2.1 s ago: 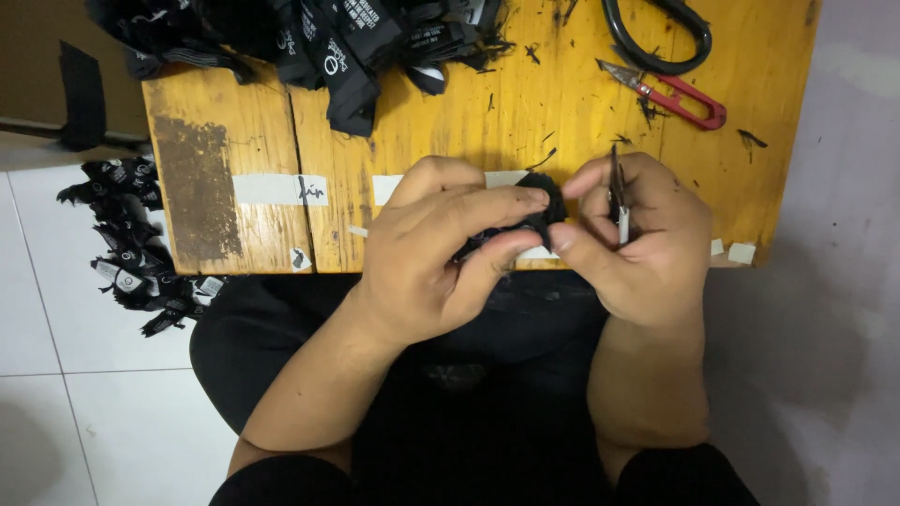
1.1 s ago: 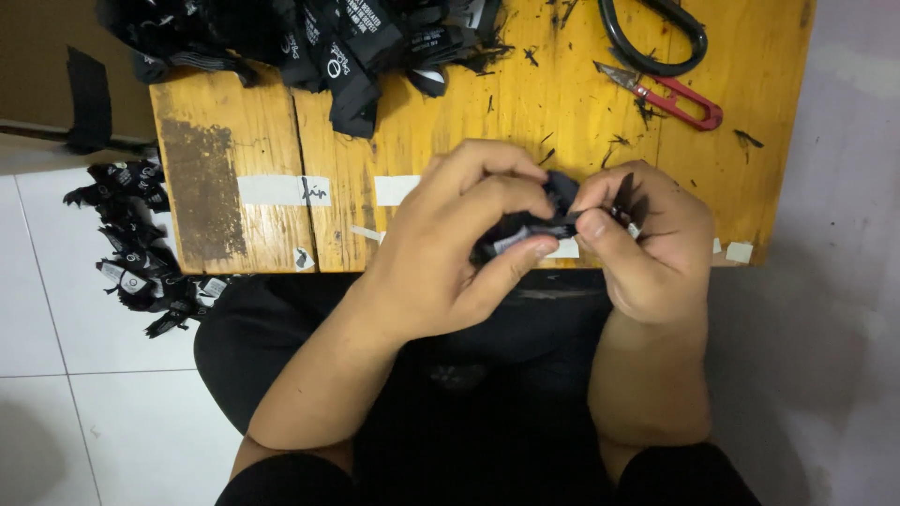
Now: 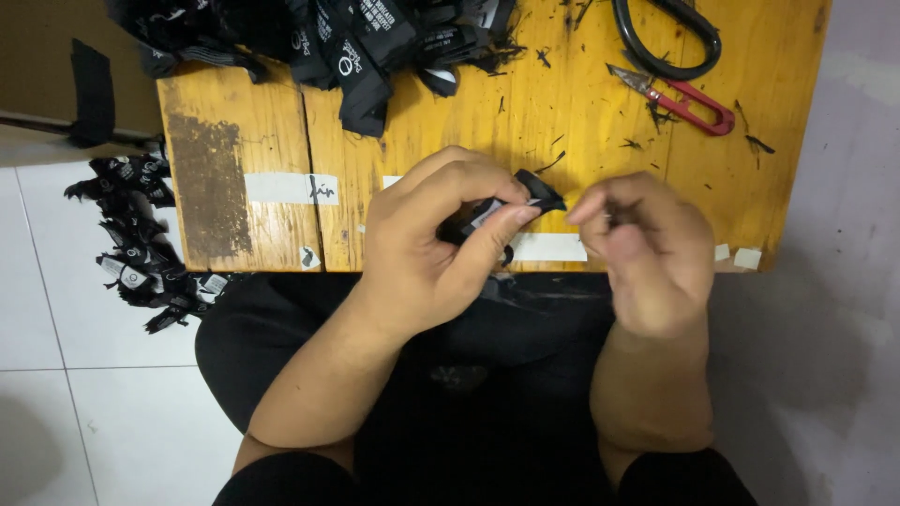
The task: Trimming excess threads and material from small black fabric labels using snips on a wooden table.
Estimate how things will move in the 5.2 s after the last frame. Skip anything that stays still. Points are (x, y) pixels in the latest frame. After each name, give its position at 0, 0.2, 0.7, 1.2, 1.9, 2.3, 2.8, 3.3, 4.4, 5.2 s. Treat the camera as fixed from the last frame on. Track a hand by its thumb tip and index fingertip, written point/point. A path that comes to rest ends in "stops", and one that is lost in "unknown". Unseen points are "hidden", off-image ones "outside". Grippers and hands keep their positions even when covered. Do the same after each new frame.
white-handled thread snips: (615, 218) (594, 219) (588, 217) (582, 216) stops
right hand: (615, 231)/(582, 209) (591, 235)/(565, 215) (572, 232)/(564, 209) (564, 231)/(558, 212) (562, 230)/(554, 217) (563, 228)/(553, 215) (559, 228)/(554, 217) (566, 227)/(558, 215) stops

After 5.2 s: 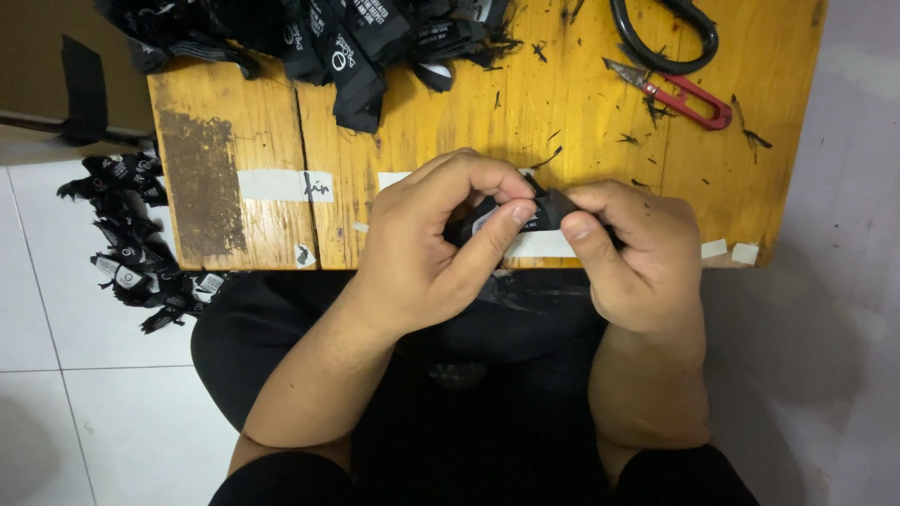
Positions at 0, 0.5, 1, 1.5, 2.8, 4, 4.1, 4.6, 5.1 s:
black fabric label bundle: (505, 211) (529, 203) (528, 209) (538, 210) (519, 196) (498, 201) stops
white-handled thread snips: (575, 212) (612, 203) (608, 217) (633, 194) (638, 214) (578, 210) stops
left hand: (527, 213)/(521, 197) (503, 241)/(525, 238) (535, 239)/(491, 259) (541, 236)/(527, 212) (532, 213)/(523, 168) (515, 205)/(510, 193) (511, 204)/(509, 191) (514, 206)/(513, 193) (519, 207)/(514, 200)
right hand: (563, 220)/(561, 214) (562, 221)/(578, 178) (561, 221)/(572, 201) (589, 197)/(591, 183) (563, 213)/(594, 196) (582, 222)/(550, 213) (574, 223)/(547, 215) (561, 225)/(542, 212) (560, 225)/(542, 215)

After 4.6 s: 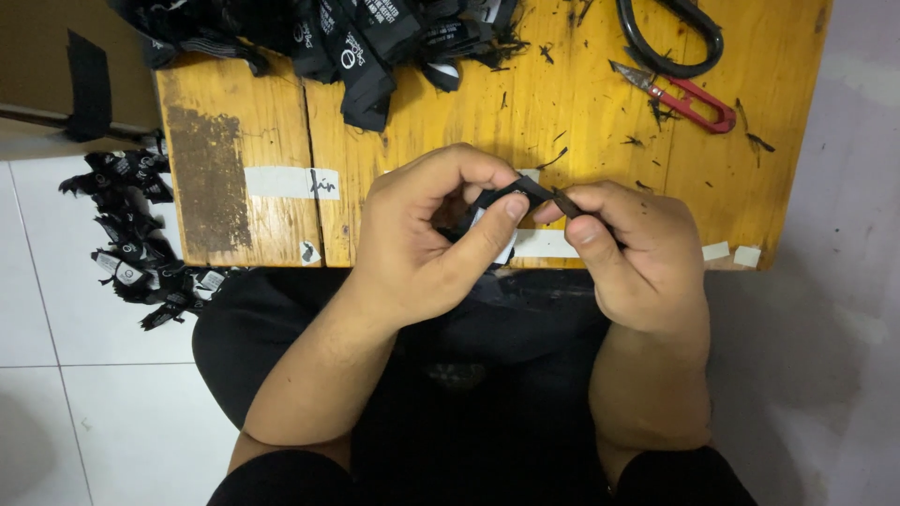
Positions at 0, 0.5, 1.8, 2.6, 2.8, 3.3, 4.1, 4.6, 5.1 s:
black fabric label bundle: (502, 200) (502, 202) (502, 204) (502, 204) (502, 204) (504, 204) (534, 217) (540, 213) (537, 195)
white-handled thread snips: (575, 214) (575, 213) (573, 212) (576, 212) (573, 213) (577, 212) (615, 207) (613, 212) (646, 205)
left hand: (519, 205)/(518, 193) (524, 207)/(520, 199) (527, 208)/(522, 197) (523, 208)/(523, 196) (525, 210)/(520, 198) (526, 212)/(521, 201) (555, 267)/(522, 274) (557, 260)/(520, 257) (541, 223)/(526, 181)
right hand: (564, 225)/(546, 213) (563, 225)/(545, 216) (562, 221)/(545, 216) (567, 222)/(550, 215) (564, 222)/(552, 214) (563, 219)/(553, 210) (559, 216)/(570, 187) (560, 224)/(572, 201) (573, 213)/(594, 195)

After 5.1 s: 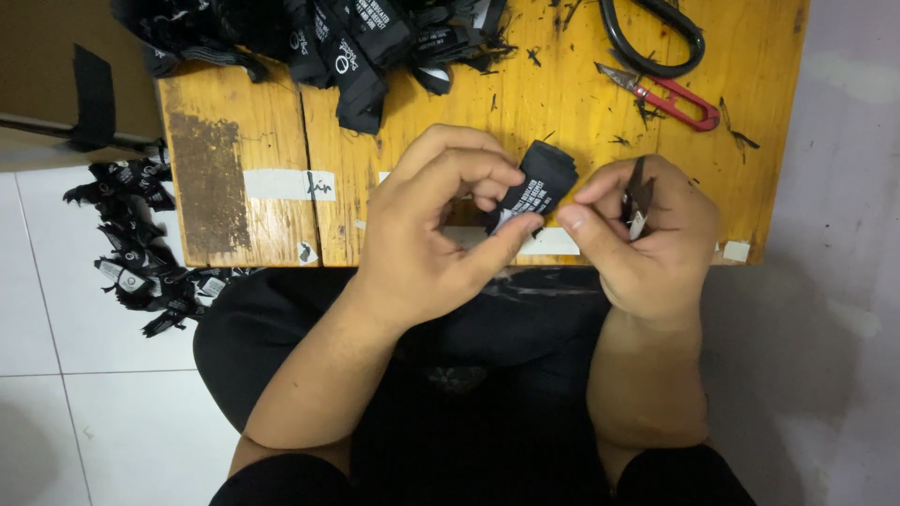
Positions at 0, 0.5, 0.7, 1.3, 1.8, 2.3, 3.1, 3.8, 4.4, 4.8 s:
black fabric label bundle: (529, 194) (529, 190) (525, 192) (506, 204) (496, 194) (493, 194) (492, 195) (492, 193) (493, 194) (497, 199)
white-handled thread snips: (636, 204) (623, 208) (613, 214) (610, 211) (577, 205) (569, 209) stops
left hand: (533, 221)/(518, 181) (533, 218)/(524, 177) (530, 217)/(525, 175) (514, 209)/(522, 191) (514, 197)/(511, 180) stops
right hand: (566, 213)/(585, 194) (549, 214)/(571, 173) (547, 218)/(560, 189) (559, 228)/(563, 187) (581, 213)/(552, 208) (560, 220)/(544, 212) (558, 217)/(545, 215) (560, 215)/(543, 214) (567, 214)/(547, 214) (557, 217)/(541, 213)

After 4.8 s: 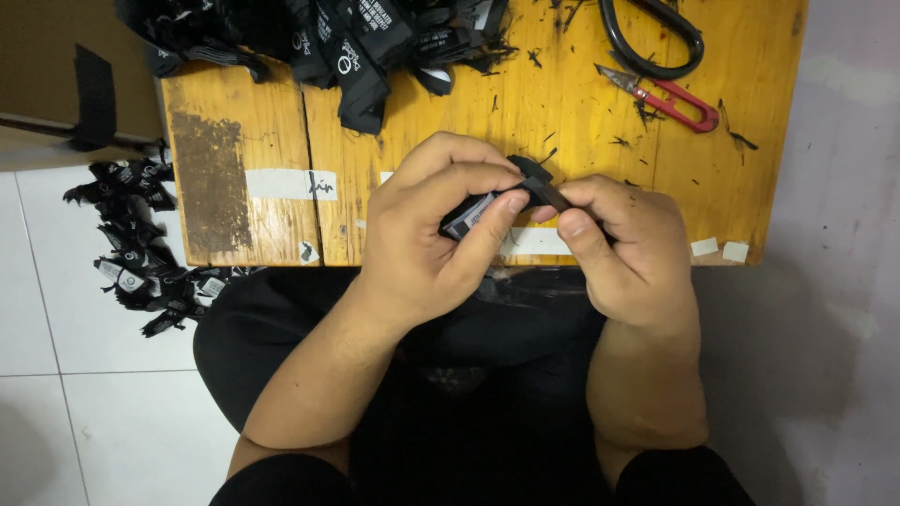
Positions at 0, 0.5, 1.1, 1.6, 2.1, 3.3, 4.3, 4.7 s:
black fabric label bundle: (496, 198) (496, 199) (497, 199) (499, 199) (516, 194) (522, 211) (504, 200) (524, 208)
white-handled thread snips: (565, 207) (566, 206) (567, 206) (570, 200) (617, 211) (620, 215) (621, 199) (631, 199)
left hand: (517, 202)/(516, 185) (518, 202)/(516, 185) (519, 201)/(518, 185) (519, 203)/(518, 187) (517, 199)/(526, 179) (534, 229)/(524, 194) (511, 203)/(510, 183) (519, 236)/(522, 212)
right hand: (556, 217)/(541, 213) (556, 214)/(543, 216) (561, 212)/(540, 212) (568, 204)/(545, 213) (553, 215)/(572, 186) (566, 222)/(576, 205) (572, 209)/(572, 177) (582, 207)/(593, 185)

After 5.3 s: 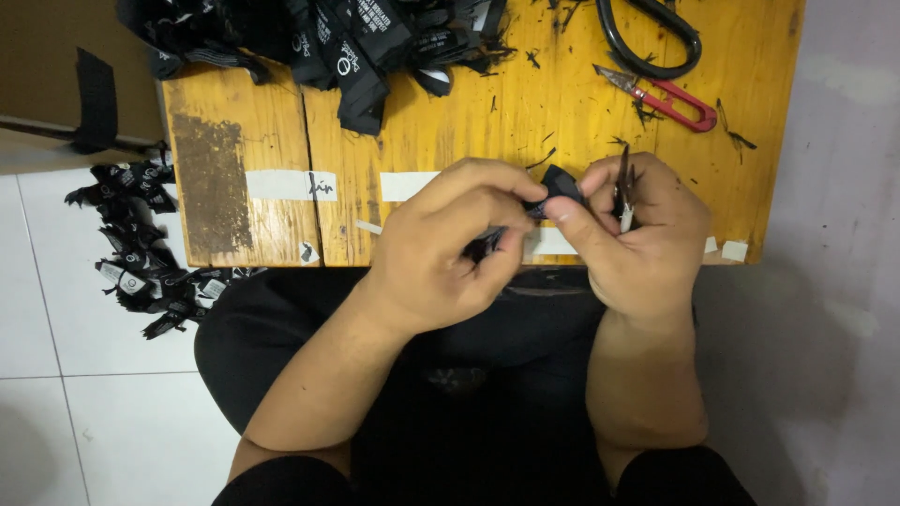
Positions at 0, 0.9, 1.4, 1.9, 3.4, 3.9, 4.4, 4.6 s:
black fabric label bundle: (534, 205) (506, 204) (495, 205) (490, 193) (485, 202) stops
white-handled thread snips: (624, 195) (630, 199) (590, 221) (572, 203) (563, 206) stops
left hand: (522, 233)/(523, 232) (531, 220)/(526, 209) (519, 213)/(510, 198) (511, 192)/(508, 176) (518, 198)/(520, 189) (515, 197)/(514, 188) (521, 203)/(525, 198) (519, 204)/(522, 198)
right hand: (554, 209)/(584, 188) (592, 208)/(600, 168) (549, 229)/(554, 206) (578, 210)/(548, 206) (558, 214)/(536, 213) (568, 212)/(539, 211) (558, 219)/(538, 215) (560, 218)/(536, 216)

